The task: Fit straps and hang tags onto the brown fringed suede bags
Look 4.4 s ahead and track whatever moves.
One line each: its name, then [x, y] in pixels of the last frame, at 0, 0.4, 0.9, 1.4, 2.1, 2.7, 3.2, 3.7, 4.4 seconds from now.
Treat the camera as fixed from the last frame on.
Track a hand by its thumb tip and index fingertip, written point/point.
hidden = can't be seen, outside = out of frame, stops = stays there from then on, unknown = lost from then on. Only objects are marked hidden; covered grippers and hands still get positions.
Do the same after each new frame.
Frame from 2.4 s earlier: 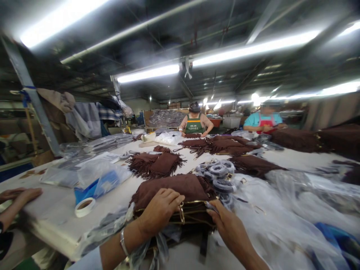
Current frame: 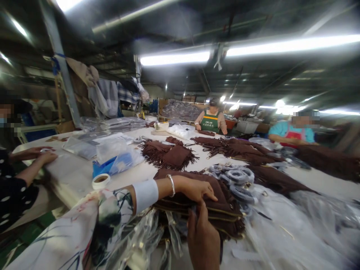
brown fringed suede bag: [191, 191] [187, 188] [194, 194] [192, 190] [176, 194] [189, 189] stops
kraft paper hang tag with string: hidden hidden hidden hidden hidden hidden hidden outside [231, 263]
small gray thread snips: [197, 210] [213, 218] hidden hidden hidden hidden hidden hidden hidden
left hand: [205, 205]/[217, 203] [218, 214]/[217, 198] [221, 220]/[217, 199] [158, 173]/[159, 177] unknown
right hand: [194, 212]/[198, 205] [219, 223]/[213, 218] [160, 217]/[156, 211] [212, 214]/[209, 202] [229, 221]/[222, 209] outside outside outside [258, 261]/[258, 267]

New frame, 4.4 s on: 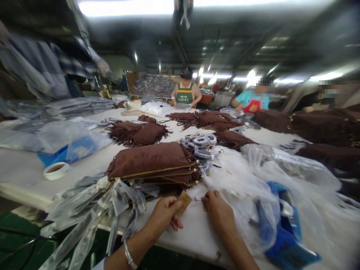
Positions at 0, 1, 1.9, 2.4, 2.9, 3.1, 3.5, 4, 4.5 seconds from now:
left hand: [184, 199]/[182, 208] [164, 231]/[170, 231] unknown
right hand: [206, 197]/[206, 200] [185, 189]/[185, 196] unknown

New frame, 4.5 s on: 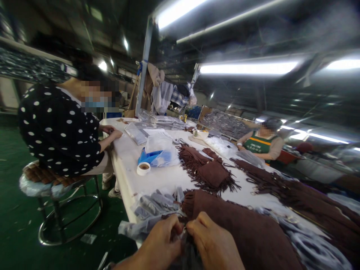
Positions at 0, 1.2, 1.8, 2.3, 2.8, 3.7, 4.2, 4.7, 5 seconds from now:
left hand: [181, 241]/[180, 238] [176, 216]/[178, 220] [183, 207]/[184, 213] unknown
right hand: [196, 231]/[191, 239] [201, 229]/[192, 225] [194, 223]/[188, 230] [196, 225]/[190, 221] [198, 224]/[195, 224] [198, 259]/[188, 253] [189, 233]/[183, 237] [187, 225]/[179, 226] [192, 227]/[187, 211]

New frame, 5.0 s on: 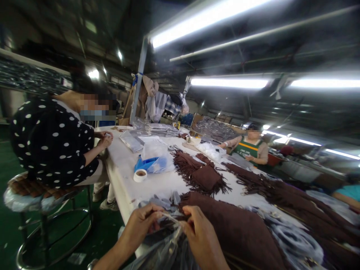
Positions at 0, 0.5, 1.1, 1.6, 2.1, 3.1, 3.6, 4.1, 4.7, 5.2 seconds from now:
brown fringed suede bag: [229, 227] [229, 227] [225, 224] [222, 217] [200, 171] [202, 177] stops
brown fringed suede bag: hidden hidden hidden hidden [220, 229] [226, 241] [224, 238] [233, 242] [226, 244] [233, 236]
left hand: [160, 210]/[163, 212] [159, 208]/[163, 195] [201, 220]/[201, 225] [190, 236]/[196, 215] [172, 185]/[176, 180] [203, 258]/[203, 238] unknown
right hand: [188, 223]/[184, 210] [218, 243]/[205, 224] [239, 241]/[225, 215] [237, 222]/[220, 204] [210, 181]/[207, 180] outside/[243, 263] outside/[249, 265] outside outside outside

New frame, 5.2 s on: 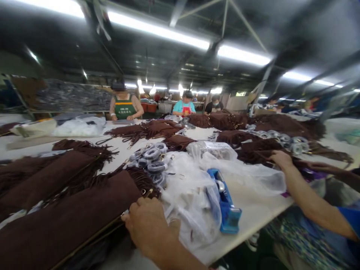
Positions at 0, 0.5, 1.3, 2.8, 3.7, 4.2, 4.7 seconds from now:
brown fringed suede bag: [70, 221] [65, 231] [65, 231] [65, 231] [65, 225] [84, 206] [86, 204]
right hand: [123, 219]/[132, 220] [195, 216]/[192, 215] [217, 257]/[212, 247] unknown

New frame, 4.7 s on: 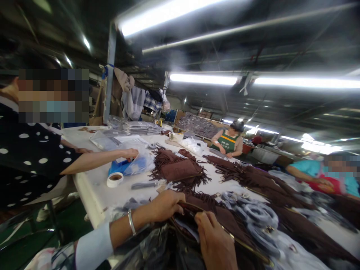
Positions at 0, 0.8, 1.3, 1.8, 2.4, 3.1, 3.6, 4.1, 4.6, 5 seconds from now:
brown fringed suede bag: [214, 219] [211, 211] [211, 212] [211, 213] [210, 215] [218, 223] [218, 226] [219, 230] [220, 233] [218, 230]
coiled plastic-wrapped strap: hidden hidden [236, 200] [236, 200] [236, 200] [236, 200] [236, 200] [262, 216] [170, 203] [168, 193]
left hand: [181, 211]/[183, 211] [176, 208]/[185, 210] [178, 216]/[188, 210] [180, 209]/[183, 214] [176, 211]/[180, 213] [190, 209]/[187, 216] [253, 219]/[249, 222] [281, 240]/[272, 230] [175, 231]/[183, 225] [194, 216]/[191, 212]
right hand: [203, 222]/[196, 221] [194, 217]/[187, 216] [194, 220]/[186, 217] [191, 214]/[185, 219] [192, 217]/[188, 219] [189, 217]/[189, 213] unknown

